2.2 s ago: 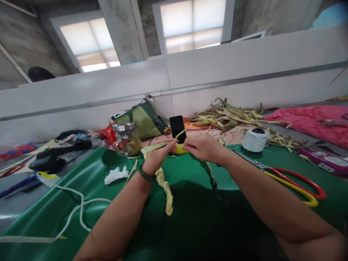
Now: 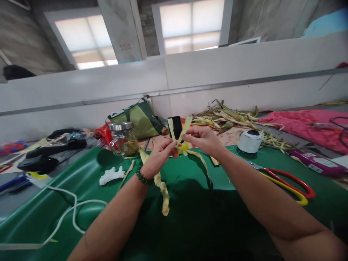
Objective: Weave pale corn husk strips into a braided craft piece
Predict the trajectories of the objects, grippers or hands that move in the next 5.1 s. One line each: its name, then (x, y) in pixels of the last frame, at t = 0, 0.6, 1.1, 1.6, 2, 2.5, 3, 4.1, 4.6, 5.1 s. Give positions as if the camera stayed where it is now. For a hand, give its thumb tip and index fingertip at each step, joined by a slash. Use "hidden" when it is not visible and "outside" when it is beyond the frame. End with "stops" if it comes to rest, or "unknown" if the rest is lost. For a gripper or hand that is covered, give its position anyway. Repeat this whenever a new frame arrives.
woven corn husk strips: (178, 145) (180, 148) (178, 148) (178, 148) (176, 147) (179, 147) (177, 148) (175, 143) (172, 141) (171, 141)
left hand: (180, 141)/(180, 151) (184, 152)/(183, 155) (181, 146)/(180, 154) (180, 145)/(178, 156) (179, 143)/(176, 148) (183, 147)/(181, 149) (187, 160)/(187, 163) (180, 143)/(178, 143) (172, 136)/(175, 136) (175, 139)/(175, 138)
right hand: (179, 138)/(184, 143) (177, 139)/(185, 149) (177, 140)/(186, 149) (179, 137)/(185, 147) (177, 149)/(179, 150) (178, 144)/(182, 144) (174, 151)/(182, 155) (173, 153)/(178, 160) (172, 153)/(177, 159) (178, 143)/(179, 140)

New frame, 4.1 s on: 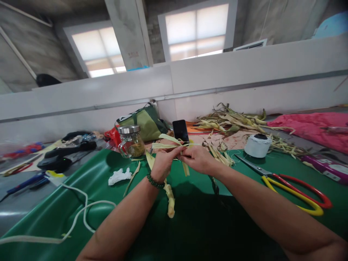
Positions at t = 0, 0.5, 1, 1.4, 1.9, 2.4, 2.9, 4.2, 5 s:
woven corn husk strips: (181, 146) (178, 144) (177, 144) (176, 146) (184, 148) (185, 150) (188, 150) (184, 147) (193, 151)
left hand: (185, 146)/(184, 146) (178, 139)/(181, 139) (181, 142)/(181, 141) (179, 141)/(179, 143) (186, 147)/(186, 149) (186, 149)/(186, 155) (185, 148)/(185, 154) (184, 143)/(186, 148) (198, 152)/(194, 157)
right hand: (179, 156)/(183, 163) (178, 156)/(182, 162) (184, 146)/(184, 143) (186, 146)/(190, 151) (188, 145)/(185, 143) (185, 154)/(187, 154) (188, 152)/(186, 152) (187, 152)/(189, 147) (192, 143)/(194, 151)

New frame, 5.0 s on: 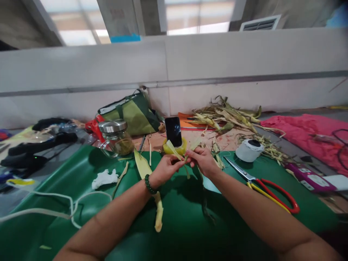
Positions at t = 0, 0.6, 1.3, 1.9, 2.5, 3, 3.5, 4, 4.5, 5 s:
woven corn husk strips: (185, 159) (183, 161) (186, 165) (188, 166) (186, 164) (183, 159) (170, 150) (180, 160) (174, 158) (177, 156)
left hand: (190, 164)/(186, 166) (184, 157)/(184, 165) (191, 171)/(191, 176) (193, 171)/(192, 176) (191, 167)/(188, 171) (187, 160)/(185, 163) (175, 149)/(175, 148) (179, 162)/(181, 170) (181, 151)/(181, 163) (183, 159)/(183, 160)
right hand: (185, 152)/(186, 158) (186, 151)/(185, 158) (181, 163)/(187, 168) (183, 160)/(189, 167) (190, 149)/(188, 151) (192, 147)/(193, 150) (175, 167)/(176, 162) (182, 161)/(181, 163) (181, 162)/(177, 163) (183, 160)/(182, 161)

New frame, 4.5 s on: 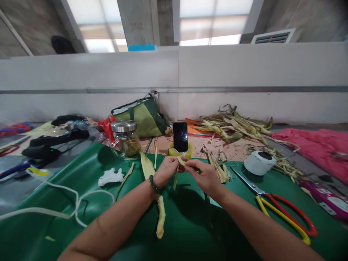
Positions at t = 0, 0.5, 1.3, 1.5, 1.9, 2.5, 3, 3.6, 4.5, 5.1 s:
woven corn husk strips: (181, 161) (183, 160) (186, 159) (185, 159) (187, 162) (188, 159) (187, 158) (189, 162) (191, 166) (187, 167)
left hand: (187, 155)/(186, 167) (190, 163)/(189, 164) (194, 163)/(194, 161) (192, 161)/(192, 163) (195, 169)/(195, 168) (192, 163)/(192, 162) (191, 163)/(191, 164) (192, 168)/(192, 172) (197, 169)/(193, 180) (200, 175)/(192, 179)
right hand: (187, 166)/(183, 166) (189, 164)/(188, 165) (192, 163)/(187, 165) (190, 167)/(183, 167) (185, 170)/(184, 171) (191, 160)/(193, 158) (191, 166)/(186, 162) (191, 161)/(187, 158) (192, 157)/(192, 161) (192, 172)/(186, 175)

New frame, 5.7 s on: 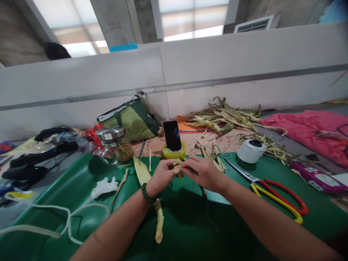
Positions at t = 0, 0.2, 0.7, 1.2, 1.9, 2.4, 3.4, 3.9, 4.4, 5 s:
woven corn husk strips: (178, 168) (179, 166) (180, 164) (180, 165) (177, 165) (176, 166) (179, 170) (185, 173) (186, 168) (181, 163)
left hand: (189, 168)/(183, 173) (188, 168)/(184, 173) (188, 169)/(185, 171) (188, 172)/(187, 171) (185, 171)/(181, 167) (183, 174)/(182, 167) (188, 182)/(183, 186) (191, 181)/(189, 184) (193, 179)/(190, 176) (186, 166)/(184, 166)
right hand: (182, 168)/(181, 171) (182, 165)/(184, 169) (185, 164)/(186, 169) (186, 167)/(185, 171) (182, 165)/(179, 168) (181, 165)/(180, 169) (180, 167)/(179, 170) (183, 163)/(188, 167) (192, 147)/(194, 153) (191, 150)/(193, 153)

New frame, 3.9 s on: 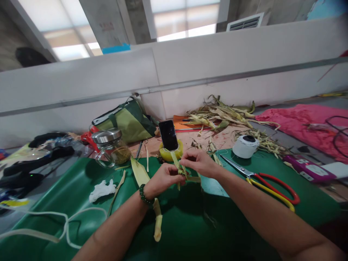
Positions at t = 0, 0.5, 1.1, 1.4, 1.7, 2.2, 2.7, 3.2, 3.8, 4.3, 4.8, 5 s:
woven corn husk strips: (182, 171) (182, 167) (177, 162) (173, 156) (170, 157) (180, 170) (178, 166) (178, 162) (180, 162) (182, 160) (179, 162) (179, 164)
left hand: (188, 179)/(186, 182) (188, 177)/(186, 174) (182, 164)/(180, 165) (179, 160)/(178, 161) (171, 154)/(170, 156) (187, 176)/(188, 177) (184, 166)/(181, 168) (180, 161)/(175, 161) (179, 163)/(180, 166) (180, 164)/(178, 164) (182, 167)/(181, 163) (181, 167)/(181, 163)
right hand: (179, 162)/(184, 165) (187, 145)/(190, 151) (187, 148)/(189, 151) (175, 168)/(183, 174) (178, 173)/(190, 181) (177, 164)/(179, 168) (182, 161)/(184, 164) (179, 165)/(180, 160) (178, 171)/(180, 163) (181, 157)/(185, 156) (178, 158)/(182, 162) (179, 159)/(183, 162)

